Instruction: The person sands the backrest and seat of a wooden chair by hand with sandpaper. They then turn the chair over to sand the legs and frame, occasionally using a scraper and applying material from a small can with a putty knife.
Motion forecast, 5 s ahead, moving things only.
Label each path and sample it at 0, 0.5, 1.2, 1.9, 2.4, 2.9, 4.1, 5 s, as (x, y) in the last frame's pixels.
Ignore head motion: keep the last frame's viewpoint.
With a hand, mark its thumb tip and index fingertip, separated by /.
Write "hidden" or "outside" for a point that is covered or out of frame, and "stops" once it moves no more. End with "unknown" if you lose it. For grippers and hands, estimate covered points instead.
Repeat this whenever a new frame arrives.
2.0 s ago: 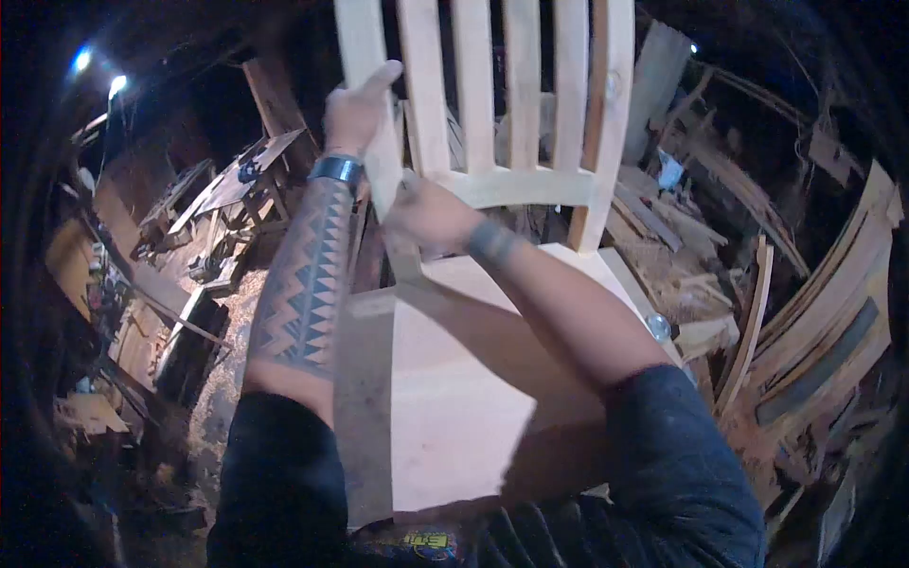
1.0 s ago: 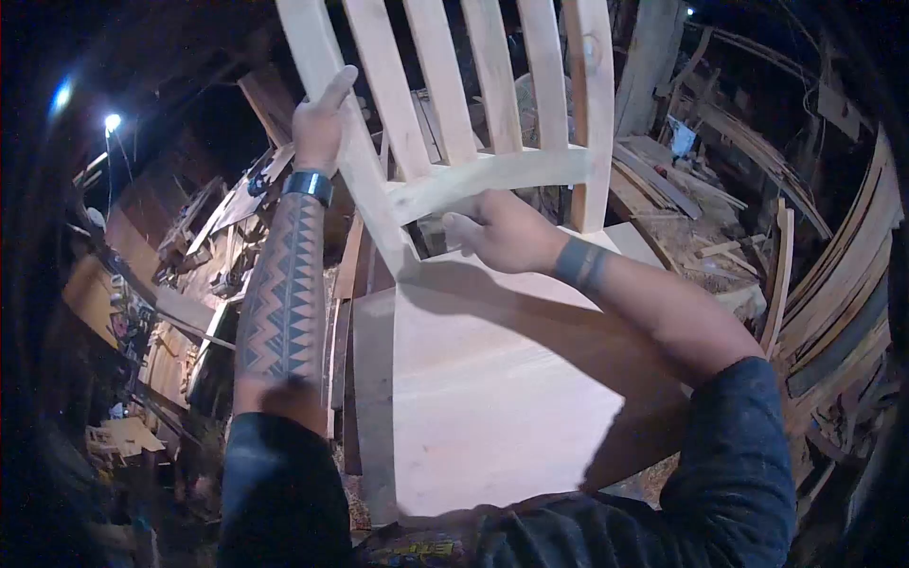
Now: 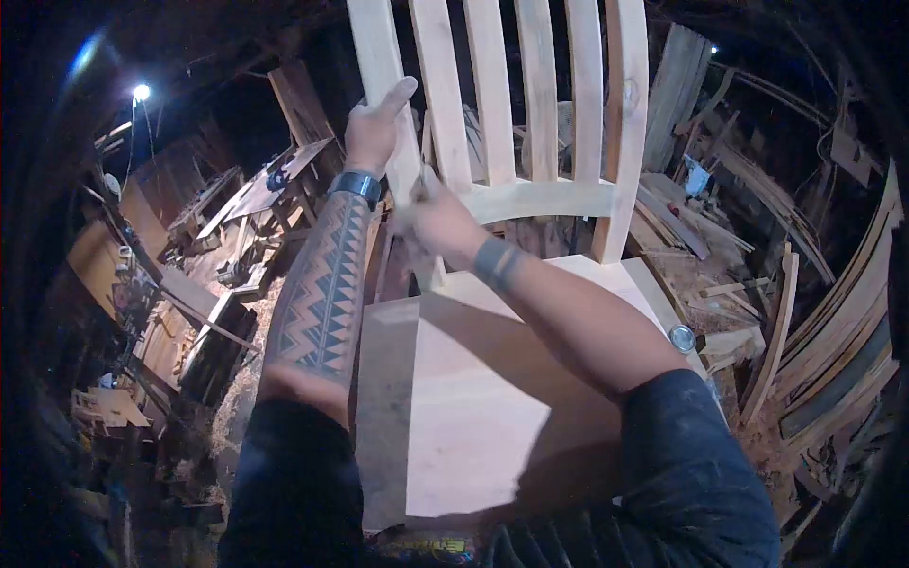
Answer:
folded piece of sandpaper: (422, 187) (428, 189) (495, 198) (606, 177) (606, 181) (610, 186) hidden (567, 175)
left hand: (415, 85)/(405, 106) (418, 93)/(405, 105) (418, 101)/(400, 88) (405, 87)/(388, 127) (397, 80)/(383, 126) (400, 87)/(376, 138) (404, 86)/(387, 112) (484, 322)/(477, 289)
right hand: (397, 227)/(408, 204) (404, 221)/(416, 190) (525, 211)/(508, 183) (624, 192)/(616, 174) (618, 191)/(626, 186) (628, 185)/(617, 178) (672, 270)/(667, 264) (575, 188)/(579, 182)

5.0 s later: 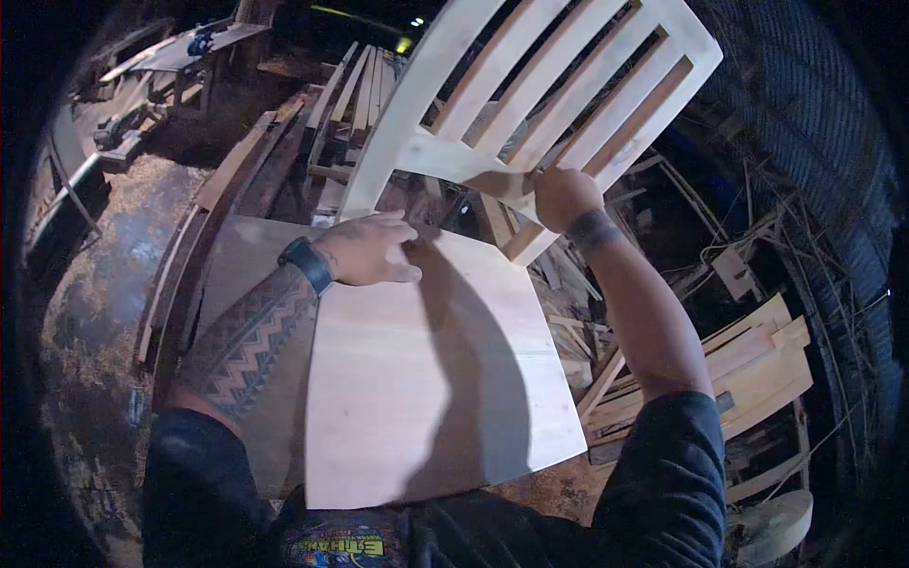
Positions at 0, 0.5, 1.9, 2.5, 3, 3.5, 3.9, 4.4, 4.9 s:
folded piece of sandpaper: (540, 176) (533, 179) (555, 216) (556, 181) (541, 181) (508, 152) (508, 158) stops
left hand: (415, 278)/(407, 240) (406, 283)/(403, 242) (402, 279)/(394, 245) (410, 280)/(407, 244) (407, 281)/(403, 240) (398, 272)/(393, 245) (386, 269)/(381, 254) (377, 263)/(372, 259) (397, 269)/(379, 257)
right hand: (543, 191)/(545, 187) (541, 188)/(540, 178) (574, 217)/(570, 214) (572, 194)/(547, 176) (551, 198)/(536, 172) (516, 175)/(514, 156) (524, 168)/(517, 159) (520, 169)/(507, 153) (527, 181)/(509, 154)

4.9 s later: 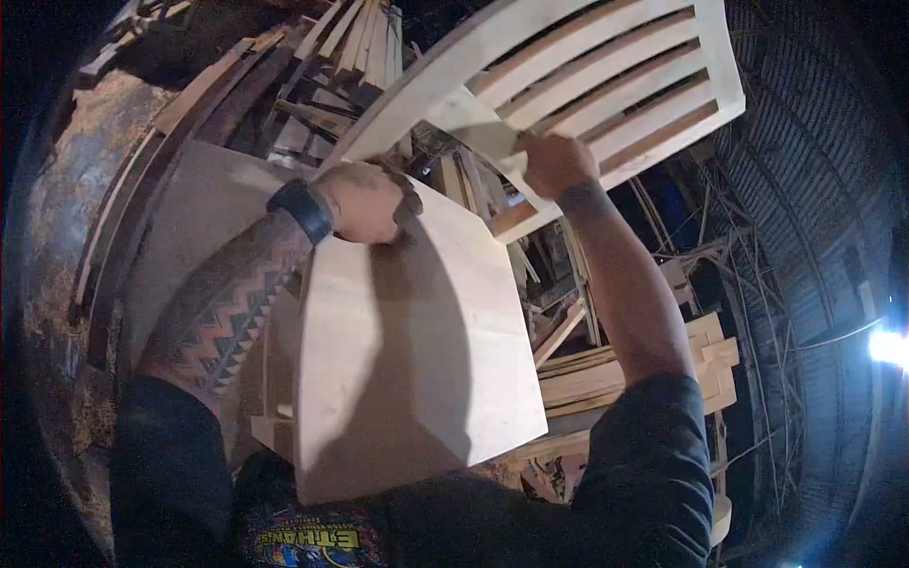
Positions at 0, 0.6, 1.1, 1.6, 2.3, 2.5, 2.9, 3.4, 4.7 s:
folded piece of sandpaper: (523, 141) (522, 141) (507, 114) (555, 161) (520, 132) (511, 123) (513, 137) (532, 264) (546, 105)
left hand: (390, 230)/(368, 212) (391, 222)/(376, 206) (383, 222)/(368, 211) (405, 234)/(402, 201) (388, 234)/(381, 196) (389, 233)/(392, 199) (395, 230)/(412, 201) (530, 269)/(505, 243) (534, 130)/(531, 107)
right hand: (541, 165)/(527, 132) (524, 161)/(528, 137) (523, 128)/(515, 111) (551, 178)/(547, 162) (515, 117)/(506, 113) (504, 123)/(487, 115) (516, 138)/(511, 124) (577, 283)/(530, 281) (624, 178)/(627, 165)

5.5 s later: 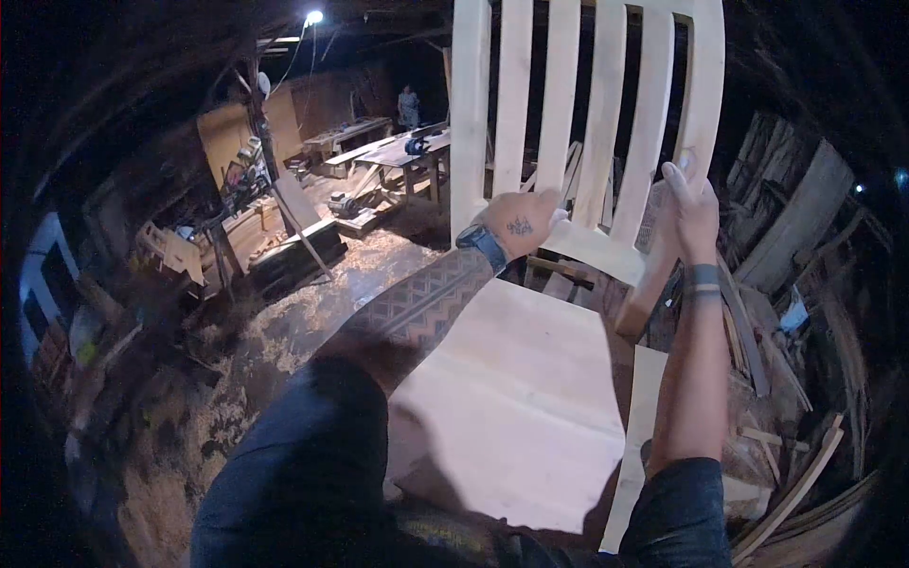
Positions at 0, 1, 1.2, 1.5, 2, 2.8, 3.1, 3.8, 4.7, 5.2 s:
folded piece of sandpaper: (558, 207) (565, 206) (566, 203) (464, 212) (481, 194) (532, 177) (527, 197) (494, 197) (509, 206) hidden
left hand: (562, 214)/(549, 204) (569, 209)/(550, 197) (572, 203)/(547, 193) (464, 212)/(445, 207) (482, 195)/(480, 185) (498, 195)/(509, 183) (495, 213)/(532, 203) (456, 206)/(504, 200) (465, 207)/(513, 199) (451, 263)/(482, 257)
right hand: (669, 165)/(675, 177) (667, 172)/(678, 181) (669, 170)/(677, 180) (665, 173)/(677, 179) (667, 170)/(675, 179) (675, 172)/(684, 179) (668, 173)/(676, 178) (669, 172)/(677, 179) (675, 172)/(684, 176) (676, 205)/(676, 208)

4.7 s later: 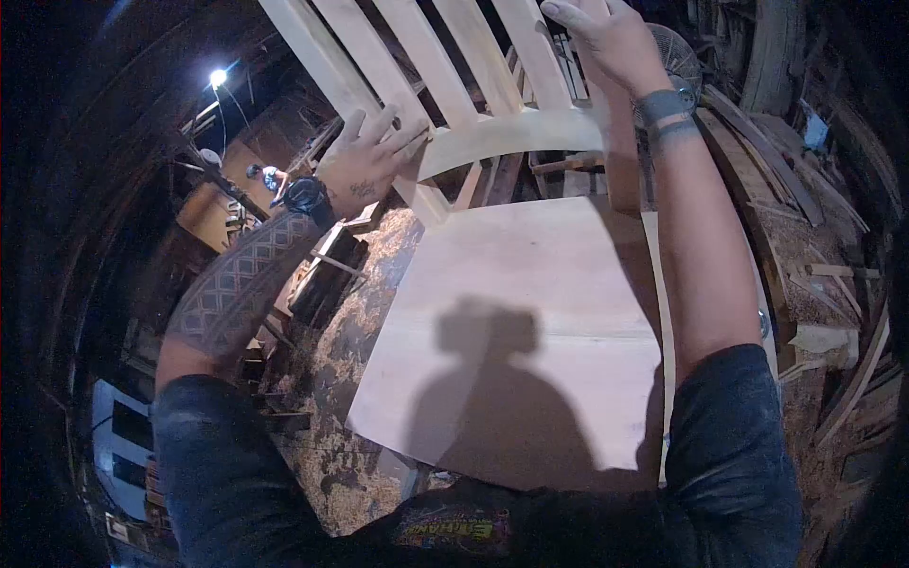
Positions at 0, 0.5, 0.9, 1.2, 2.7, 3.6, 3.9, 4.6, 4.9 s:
folded piece of sandpaper: (422, 139) hidden hidden hidden (599, 193) (577, 176) (597, 169) (614, 195) (591, 174)
left hand: (381, 165)/(420, 130) (399, 223)/(426, 201) (345, 376)/(348, 371) (435, 457)/(436, 454) (407, 433)/(398, 391) (408, 430)/(405, 384) stops
right hand: (552, 2)/(579, 3) (585, 36)/(596, 42) (697, 358)/(703, 351) (637, 423)/(640, 400) (625, 211)/(591, 186) (600, 195)/(579, 173) (619, 194)/(594, 181) (636, 216)/(597, 195) (616, 201)/(590, 177)

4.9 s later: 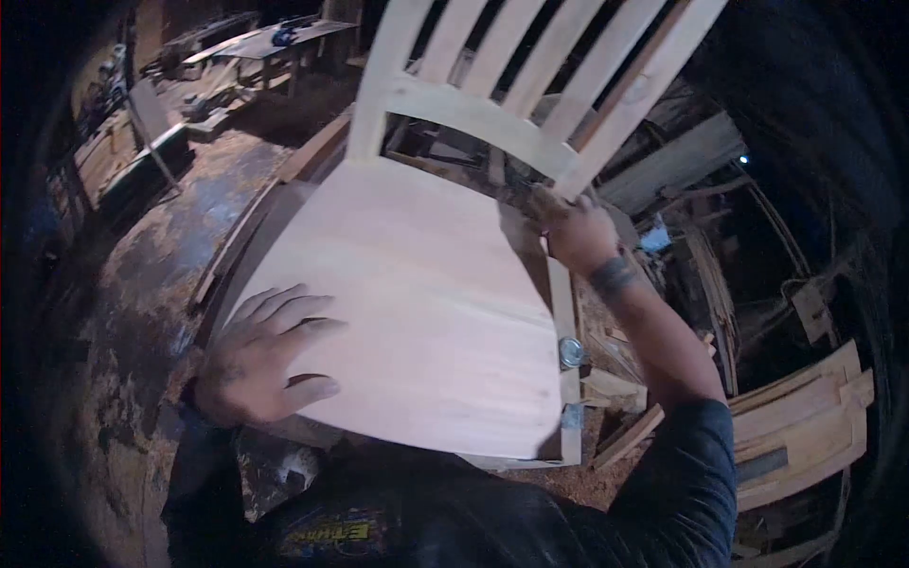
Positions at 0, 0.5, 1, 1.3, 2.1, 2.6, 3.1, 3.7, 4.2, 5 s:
folded piece of sandpaper: (543, 196) (401, 135) (259, 132) (424, 173) (440, 200) (533, 236) (533, 234) (546, 240) (522, 232) (490, 313)
left hand: (333, 388)/(333, 328) (322, 390)/(318, 349) (310, 408)/(313, 369) (300, 401)/(292, 367) (316, 415)/(317, 361) (331, 367)/(322, 343) (310, 318)/(300, 270) (304, 319)/(298, 267) (314, 319)/(308, 268) (305, 316)/(300, 269)
right hand: (552, 225)/(538, 197) (404, 140)/(391, 138) (275, 160)/(277, 109) (411, 180)/(417, 161) (446, 220)/(449, 203) (548, 259)/(535, 231) (552, 254)/(534, 231) (563, 256)/(543, 234) (545, 250)/(525, 225) (502, 327)/(494, 316)

